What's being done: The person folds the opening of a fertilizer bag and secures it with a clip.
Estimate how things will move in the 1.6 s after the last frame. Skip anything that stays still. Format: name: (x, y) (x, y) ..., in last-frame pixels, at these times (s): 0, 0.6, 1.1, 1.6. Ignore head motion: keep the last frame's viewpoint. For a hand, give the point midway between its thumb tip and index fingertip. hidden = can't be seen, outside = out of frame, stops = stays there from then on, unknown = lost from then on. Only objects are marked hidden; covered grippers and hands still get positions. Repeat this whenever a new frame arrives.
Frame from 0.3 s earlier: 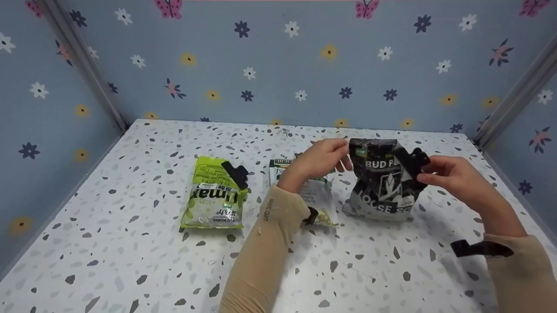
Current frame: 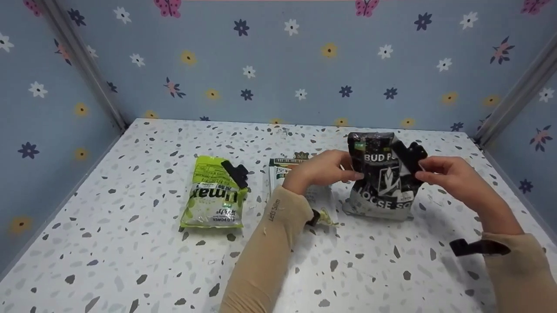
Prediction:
black and gray fertilizer bag with black clip: (381, 177) (382, 174) (387, 180) (385, 192)
left hand: (353, 170) (354, 162) (351, 155) (358, 173)
right hand: (409, 167) (407, 162) (409, 169) (402, 177)

